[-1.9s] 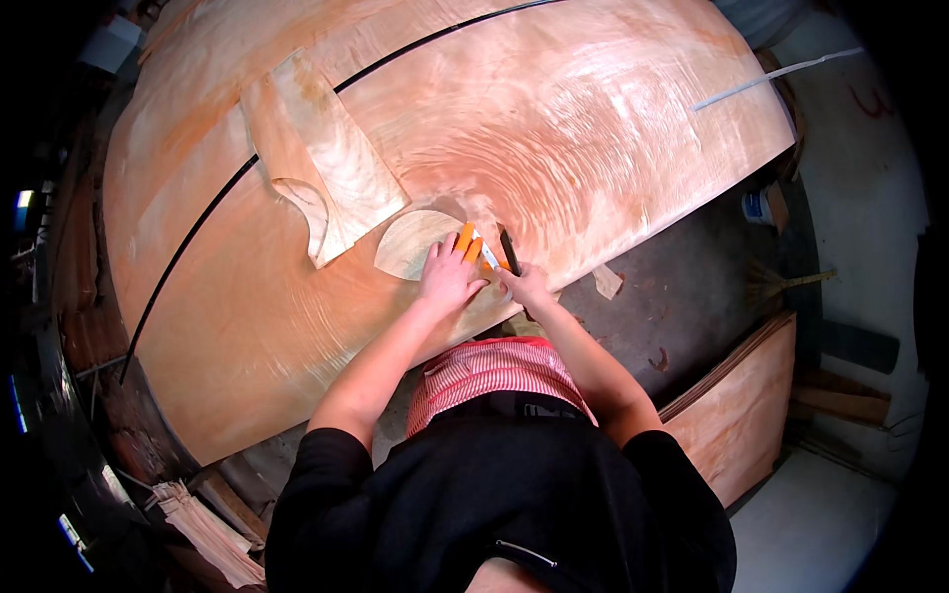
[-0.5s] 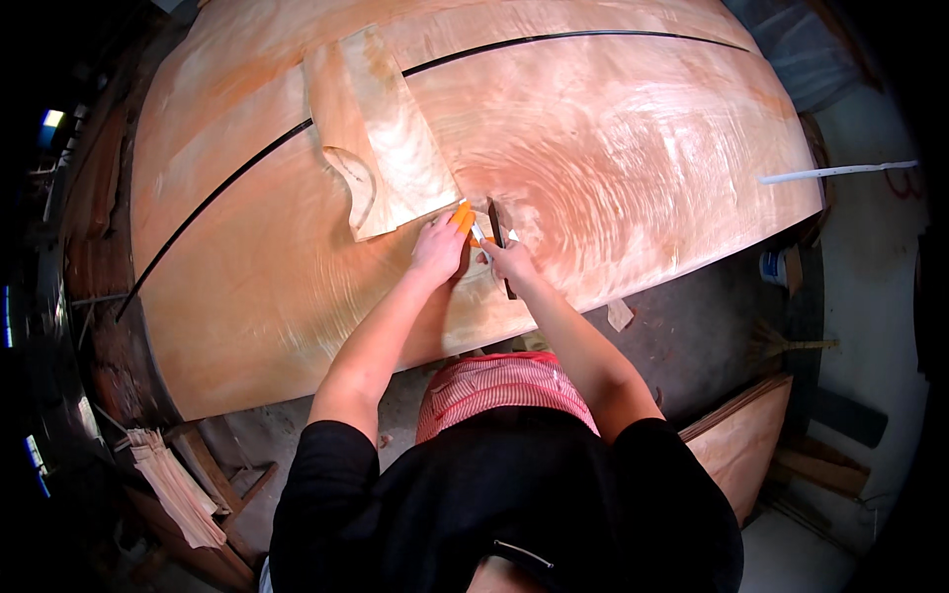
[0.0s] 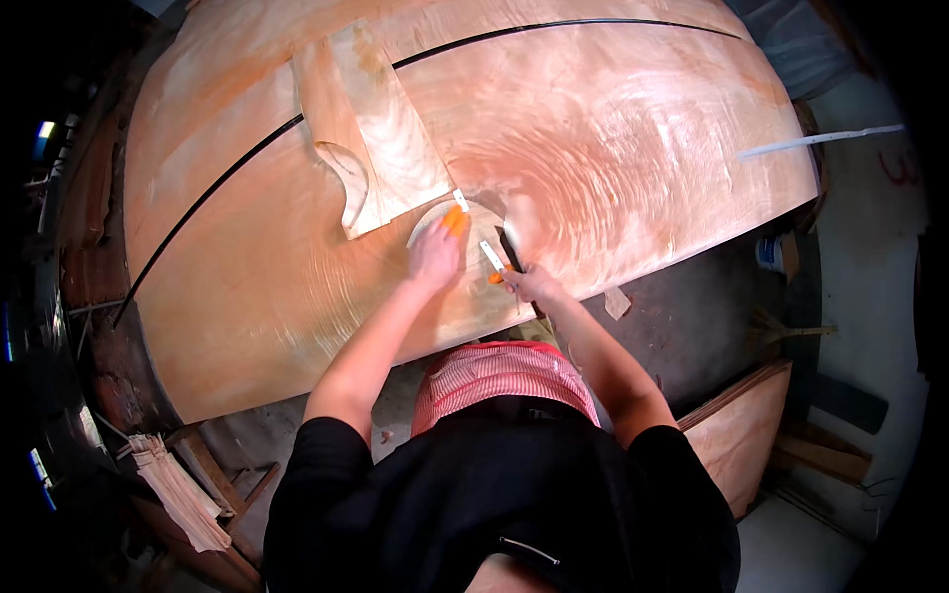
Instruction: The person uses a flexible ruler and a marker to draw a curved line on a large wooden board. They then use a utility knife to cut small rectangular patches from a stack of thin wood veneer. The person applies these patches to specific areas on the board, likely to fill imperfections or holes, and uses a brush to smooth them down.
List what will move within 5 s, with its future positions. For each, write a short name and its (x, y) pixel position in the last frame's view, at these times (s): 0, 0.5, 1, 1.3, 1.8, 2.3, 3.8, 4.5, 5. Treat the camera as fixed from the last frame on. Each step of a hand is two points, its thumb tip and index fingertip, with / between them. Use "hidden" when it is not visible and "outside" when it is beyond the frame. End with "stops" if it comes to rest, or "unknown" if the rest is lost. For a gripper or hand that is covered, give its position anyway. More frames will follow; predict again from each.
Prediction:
dark flat cutting knife: (516, 267) (551, 266) (441, 248) (436, 244) (550, 253) (592, 393) (323, 454) (193, 431) (164, 406)
veneer offcut with curved cutout: (368, 130) (368, 130) (368, 130) (368, 130) (368, 130) (374, 115) (227, 541) (174, 519) (192, 479)
white tape strip: (491, 256) (531, 270) (417, 256) (425, 254) (521, 245) (584, 369) (306, 458) (208, 431) (162, 412)
left hand: (456, 246)/(455, 224) (493, 306)/(488, 269) (427, 283)/(406, 250) (440, 291)/(415, 255) (407, 260)/(392, 236) (381, 180)/(377, 178) (224, 576)/(219, 573) (184, 563)/(182, 561) (192, 541)/(190, 545)
right hand: (502, 273)/(505, 281) (543, 278)/(546, 283) (424, 252)/(429, 257) (438, 254)/(447, 257) (535, 255)/(538, 266) (589, 379)/(583, 384) (315, 455)/(320, 456) (188, 434)/(194, 434) (165, 412)/(170, 413)

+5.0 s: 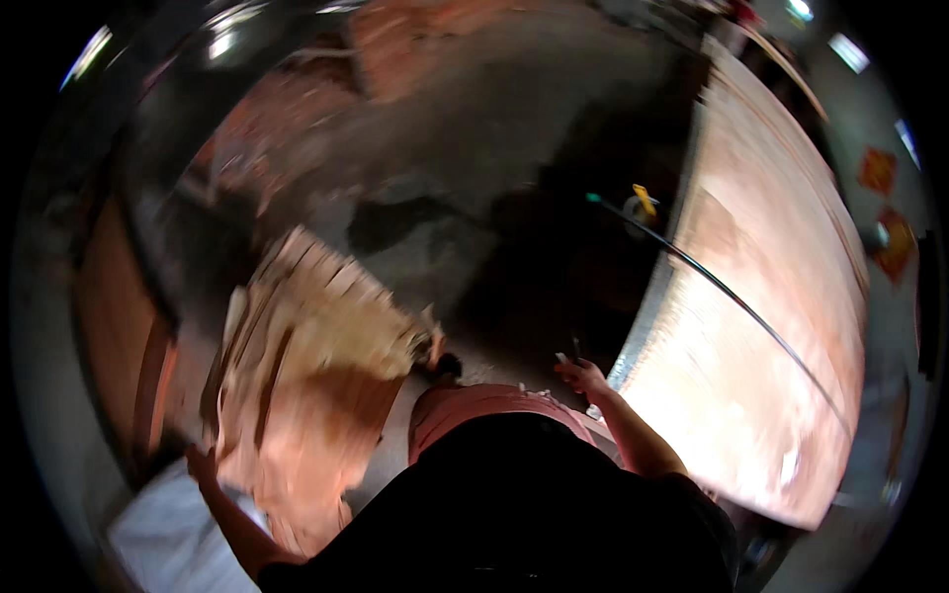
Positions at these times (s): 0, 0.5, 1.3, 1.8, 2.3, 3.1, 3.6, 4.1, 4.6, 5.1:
dark flat cutting knife: (578, 360) (621, 353) (680, 320) (668, 373) (691, 308) (724, 278) (637, 410) (678, 329) (681, 388) (538, 573)
long black rod with green cap: (719, 286) (719, 286) (719, 286) (719, 286) (719, 286) (712, 367) (698, 371) (701, 404) (543, 395) (439, 501)
large veneer sheet with patch: (749, 363) (749, 363) (749, 363) (749, 363) (749, 363) (750, 366) (734, 411) (746, 418) (742, 439) (673, 553)
white tape strip: (562, 357) (616, 324) (681, 302) (679, 310) (686, 303) (698, 291) hidden hidden hidden hidden
left hand: (214, 449)/(193, 443) (439, 237)/(447, 223) (652, 298)/(670, 288) (638, 325)/(662, 321) (621, 232)/(645, 223) (614, 234)/(609, 232) (616, 278)/(613, 279) (635, 296)/(634, 300) (604, 253)/(605, 257) (574, 405)/(575, 403)
right hand: (565, 363)/(560, 369) (615, 334)/(609, 341) (672, 315)/(666, 317) (664, 363)/(659, 358) (684, 299)/(685, 294) (721, 269)/(720, 269) (629, 399)/(634, 396) (675, 313)/(670, 320) (679, 364)/(670, 362) (546, 580)/(536, 578)

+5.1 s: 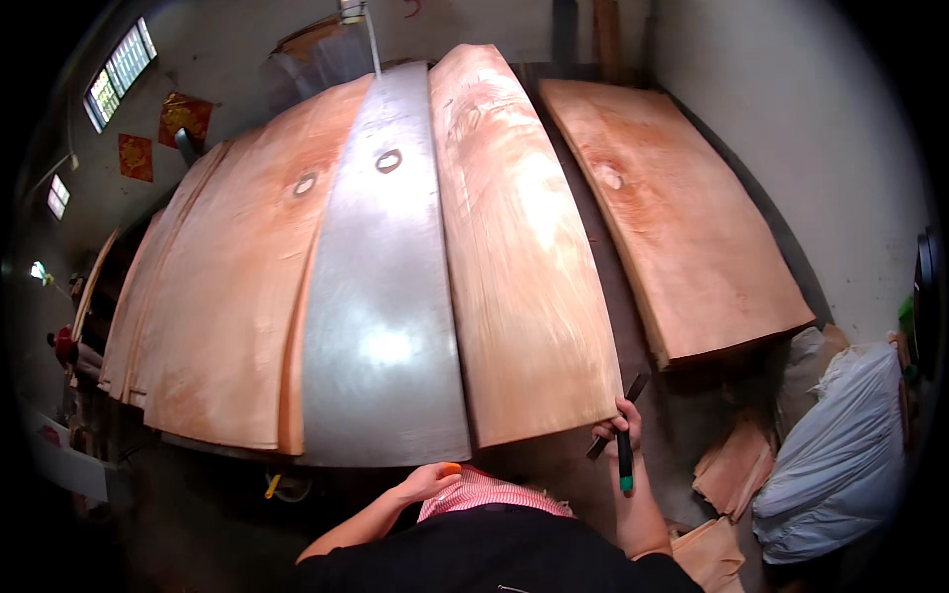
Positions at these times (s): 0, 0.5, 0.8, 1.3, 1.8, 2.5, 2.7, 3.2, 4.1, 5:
dark flat cutting knife: (618, 415) (755, 358) (794, 338) (832, 308) (827, 290) (819, 285) (815, 287) (811, 301) (811, 304) hidden
long black rod with green cap: (624, 452) (756, 400) (797, 370) (831, 345) (826, 324) (823, 312) (823, 314) (820, 323) (818, 325) (828, 318)
large veneer sheet with patch: (522, 252) (637, 229) (683, 223) (741, 225) (751, 213) (734, 200) (729, 205) (713, 244) (708, 259) (680, 205)
oval veneer patch: hidden (628, 119) (675, 120) (737, 137) (753, 147) (740, 154) (734, 155) (712, 169) (713, 172) (701, 168)
left hand: (458, 478)/(457, 470) (553, 395)/(551, 411) (596, 374)/(598, 395) (647, 365)/(649, 365) (685, 332)/(682, 334) (702, 322)/(698, 328) (706, 323)/(701, 330) (699, 352)/(698, 356) (691, 359)/(691, 361) (768, 342)/(761, 346)
right hand: (621, 399)/(625, 412) (759, 350)/(760, 363) (793, 331)/(795, 342) (825, 313)/(827, 319) (820, 295)/(824, 301) (815, 292)/(816, 294) (812, 292)/(812, 293) (808, 305)/(811, 303) (808, 310)/(812, 308) (827, 352)/(829, 356)

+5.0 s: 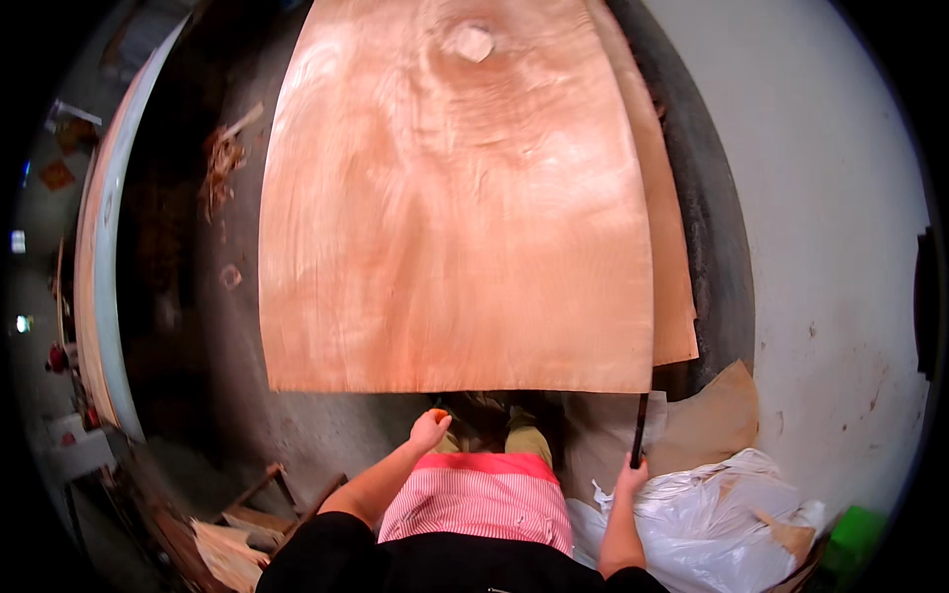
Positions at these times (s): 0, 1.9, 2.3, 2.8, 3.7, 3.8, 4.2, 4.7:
dark flat cutting knife: hidden (390, 466) (214, 412) (152, 350) (117, 344) (117, 346) (117, 352) (117, 355)
long black rod with green cap: (641, 423) (276, 233) (164, 263) (136, 252) (94, 255) (93, 257) (96, 263) (112, 268)
large veneer sheet with knot hole: (80, 301) (80, 301) (80, 301) (80, 301) (80, 301) (93, 330) (94, 331) (97, 345)
left hand: (449, 418)/(444, 414) (269, 464)/(270, 459) (212, 458)/(215, 455) (180, 459)/(183, 459) (112, 430)/(123, 421) (111, 424)/(118, 417) (98, 420)/(101, 416) (123, 430)/(125, 425)
right hand: (628, 454)/(636, 459) (378, 472)/(387, 477) (213, 420)/(222, 428) (154, 361)/(160, 365) (122, 351)/(127, 357) stops

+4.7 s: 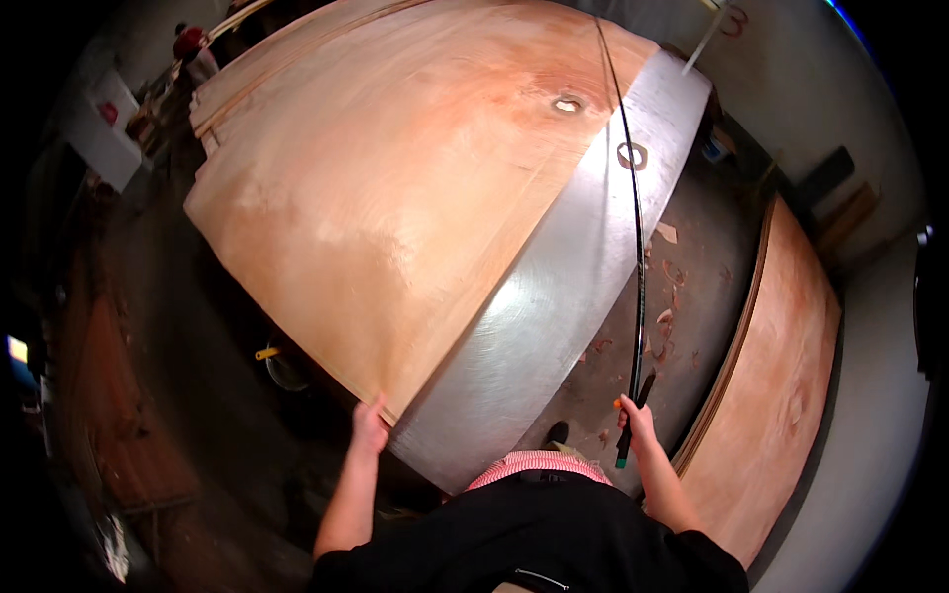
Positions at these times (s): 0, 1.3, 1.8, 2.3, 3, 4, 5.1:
dark flat cutting knife: (639, 403) (649, 264) (649, 190) (647, 153) (634, 120) (616, 150) (675, 156)
long black rod with green cap: (641, 259) (497, 152) (506, 133) stops
large veneer sheet with knot hole: (408, 193) (418, 175) (418, 175) (418, 175) (546, 108) (559, 82) (563, 118)
ring-shaped veneer scrap: (632, 156) (632, 156) (632, 156) (632, 156) (632, 156) (608, 125) hidden
left hand: (382, 394)/(385, 384) (451, 285)/(437, 279) (608, 238)/(604, 233) (616, 209)/(616, 215) (576, 222)/(574, 222) (559, 164)/(555, 165) (604, 283)/(603, 285)
right hand: (624, 397)/(621, 408) (655, 278)/(650, 282) (653, 195)/(649, 188) (657, 161)/(652, 159) (623, 113)/(627, 119) (625, 152)/(623, 150) (666, 143)/(664, 148)

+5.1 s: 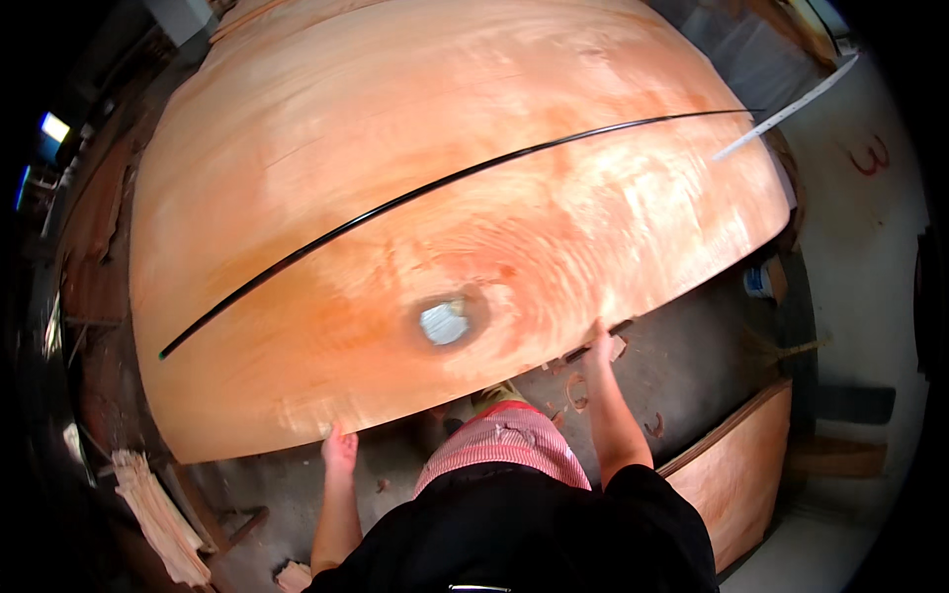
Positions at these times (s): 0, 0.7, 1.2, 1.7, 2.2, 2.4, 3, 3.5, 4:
dark flat cutting knife: (598, 341) (501, 362) (386, 338) (351, 253) (277, 280) (241, 278) (199, 236) (236, 299) (232, 295)
long black rod with green cap: (437, 184) (437, 184) (380, 302) (353, 239) (295, 233) (271, 248) (230, 125) stops
large veneer sheet with knot hole: (437, 208) (401, 202) stops
yellow-handled brush: hidden hidden hidden (124, 273) (124, 273) (124, 273) (137, 271) (132, 292) (137, 292)
left hand: (332, 422)/(340, 420) (367, 483)/(375, 483) (354, 500)/(361, 497) (277, 478)/(284, 475) (138, 379)/(143, 375) (126, 338)/(129, 335) (138, 267)/(135, 262) (137, 297)/(140, 302) (142, 294)/(145, 301)
right hand: (601, 314)/(593, 319) (484, 354)/(477, 342) (368, 332)/(365, 334) (338, 239)/(338, 240) (269, 258)/(269, 272) (234, 264)/(238, 271) (196, 227)/(201, 241) (236, 281)/(239, 288) (233, 278)/(233, 287)

